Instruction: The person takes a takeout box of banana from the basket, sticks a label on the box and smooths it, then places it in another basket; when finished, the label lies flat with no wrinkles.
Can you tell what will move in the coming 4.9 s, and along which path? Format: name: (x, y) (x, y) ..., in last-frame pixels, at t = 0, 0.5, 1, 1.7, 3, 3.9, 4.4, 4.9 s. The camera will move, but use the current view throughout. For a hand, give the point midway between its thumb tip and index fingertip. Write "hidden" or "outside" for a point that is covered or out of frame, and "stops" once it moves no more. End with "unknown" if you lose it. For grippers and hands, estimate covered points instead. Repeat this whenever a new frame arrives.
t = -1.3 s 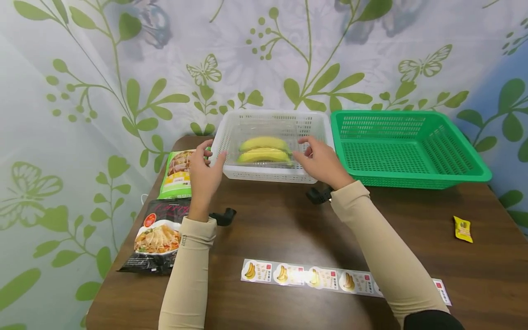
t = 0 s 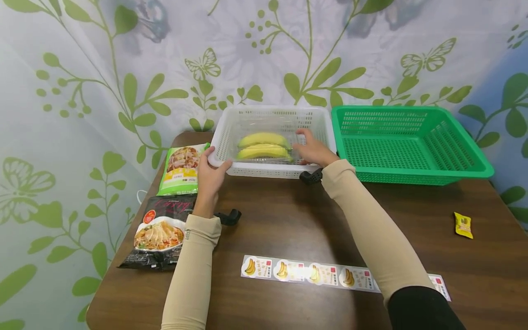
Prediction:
clear plastic takeout box of bananas: (264, 145) (264, 144) (265, 143) (267, 136) (293, 134) (319, 194) (315, 207) (316, 210)
right hand: (298, 138) (296, 139) (297, 137) (303, 132) (350, 137) (382, 205) (371, 219) (366, 221)

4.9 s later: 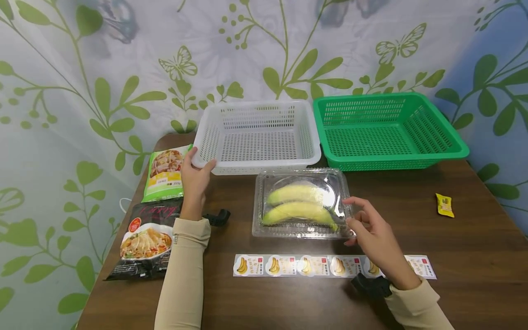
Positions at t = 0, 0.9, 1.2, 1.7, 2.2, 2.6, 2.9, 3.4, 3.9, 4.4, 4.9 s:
left hand: (207, 153) (208, 153) (207, 153) (185, 151) (208, 196) (247, 247) (262, 262) (261, 269) stops

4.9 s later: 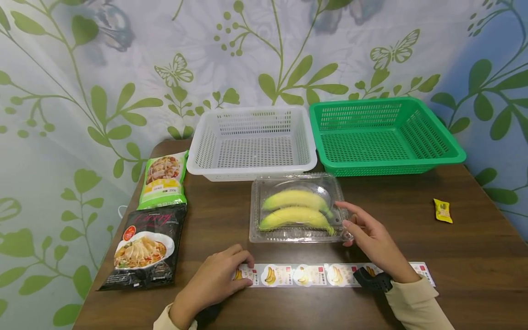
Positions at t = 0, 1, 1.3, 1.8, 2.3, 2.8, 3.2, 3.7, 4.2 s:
banana label sticker: (245, 275) (241, 277) (235, 267) (241, 256) (258, 232) (284, 213) (292, 205) (296, 203) (299, 203)
left hand: (256, 278) (241, 269) (231, 263) (234, 254) (256, 231) (286, 211) (297, 203) (305, 196) (308, 197)

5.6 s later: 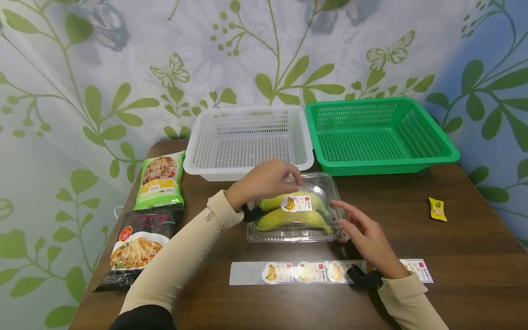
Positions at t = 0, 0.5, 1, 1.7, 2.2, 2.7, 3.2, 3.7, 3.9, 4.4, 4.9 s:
clear plastic takeout box of bananas: (293, 208) (293, 208) (293, 208) (293, 208) (293, 207) (295, 208) (295, 209) (296, 209) (296, 209) (295, 209) (307, 208)
banana label sticker: (296, 204) (296, 204) (296, 204) (296, 204) (296, 203) (296, 204) (296, 204) (296, 204) (296, 203) (296, 203) (307, 204)
left hand: (302, 189) (276, 191) (252, 198) (260, 205) (263, 208) (263, 209) (263, 209) (264, 211) (264, 211) (265, 210) (270, 211)
right hand: (341, 211) (341, 211) (341, 212) (341, 212) (343, 213) (414, 187) (479, 157) (467, 154) (461, 153) stops

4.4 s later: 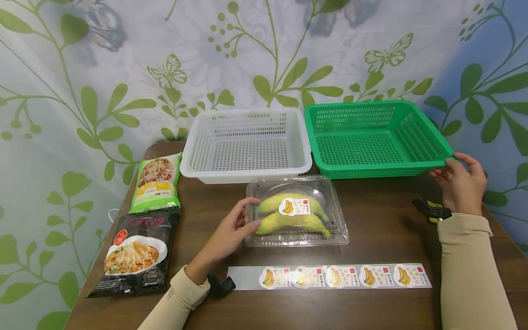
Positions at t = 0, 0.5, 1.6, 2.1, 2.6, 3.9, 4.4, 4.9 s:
clear plastic takeout box of bananas: (294, 212) (305, 212) (349, 194) (369, 169) (383, 143) (380, 129) (377, 135) (374, 135)
banana label sticker: (295, 206) (305, 207) (349, 188) (371, 161) (384, 137) (381, 120) (382, 129) (377, 128)
left hand: (263, 213) (268, 214) (303, 192) (324, 163) (343, 140) (357, 121) (360, 127) (357, 127)

